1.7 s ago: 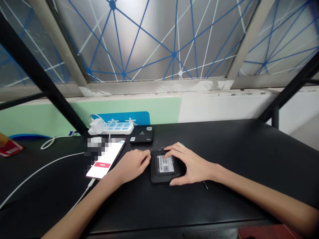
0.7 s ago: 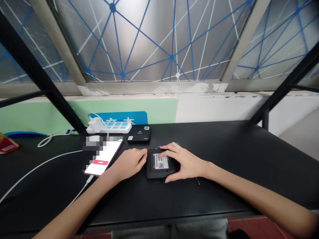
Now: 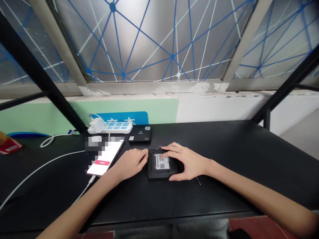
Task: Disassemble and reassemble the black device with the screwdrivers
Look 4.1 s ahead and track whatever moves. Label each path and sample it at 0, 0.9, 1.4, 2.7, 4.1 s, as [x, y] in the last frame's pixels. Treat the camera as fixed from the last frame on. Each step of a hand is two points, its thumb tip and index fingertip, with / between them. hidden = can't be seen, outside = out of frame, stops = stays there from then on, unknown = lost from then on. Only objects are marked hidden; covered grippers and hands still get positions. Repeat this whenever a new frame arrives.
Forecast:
left hand: [148, 156]/[143, 162] [147, 155]/[143, 161] [146, 155]/[140, 162] [145, 156]/[140, 162] [157, 167]/[155, 152]
right hand: [172, 183]/[162, 158] [171, 183]/[162, 157] [166, 177]/[157, 154] [172, 153]/[165, 144] [176, 156]/[169, 144]

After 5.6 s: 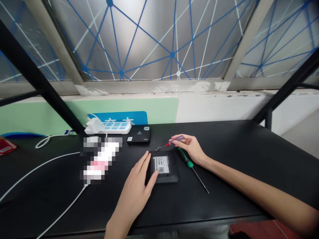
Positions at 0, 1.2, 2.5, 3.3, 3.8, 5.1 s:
purple and red screwdriver: [170, 143] [169, 146] [174, 140] [175, 140] [179, 137] [181, 138]
left hand: [155, 172]/[153, 154] [155, 172]/[150, 153] [155, 172]/[154, 155] [156, 171]/[155, 156] [157, 160]/[156, 151] [157, 160]/[158, 151]
right hand: [175, 142]/[173, 138] [174, 146]/[172, 141] [178, 139]/[179, 137] [179, 138]/[179, 136] [182, 133]/[183, 134] [184, 132]/[184, 133]

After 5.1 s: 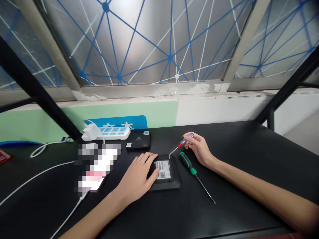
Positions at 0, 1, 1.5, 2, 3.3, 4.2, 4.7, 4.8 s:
purple and red screwdriver: [182, 143] [182, 143] [183, 144] [181, 144] [178, 155] [179, 147] [183, 146] [185, 145]
left hand: [158, 168]/[159, 157] [158, 168]/[160, 157] [158, 169]/[160, 157] [157, 166]/[158, 156] [152, 163]/[150, 153] [153, 163]/[153, 158] [158, 156]/[162, 155] [159, 156]/[163, 156]
right hand: [185, 137]/[185, 138] [185, 137]/[187, 139] [185, 137]/[186, 138] [183, 139]/[183, 140] [178, 148]/[179, 151] [182, 141]/[182, 142] [186, 139]/[187, 141] [188, 139]/[187, 142]

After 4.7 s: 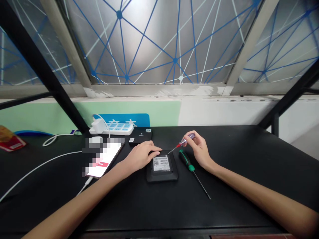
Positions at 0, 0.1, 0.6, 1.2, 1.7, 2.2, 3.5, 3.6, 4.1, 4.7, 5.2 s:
purple and red screwdriver: [182, 143] [183, 142] [176, 142] [175, 144] [176, 143] [175, 143] [175, 143] [174, 144] stops
left hand: [158, 151]/[162, 151] [159, 151]/[163, 152] [157, 151]/[155, 152] [157, 153]/[155, 154] stops
right hand: [186, 136]/[186, 139] [187, 136]/[187, 139] [176, 140]/[174, 138] [172, 151]/[168, 146] [171, 152]/[170, 153] [171, 153]/[170, 154] [171, 154]/[170, 154] [171, 154]/[170, 154] stops

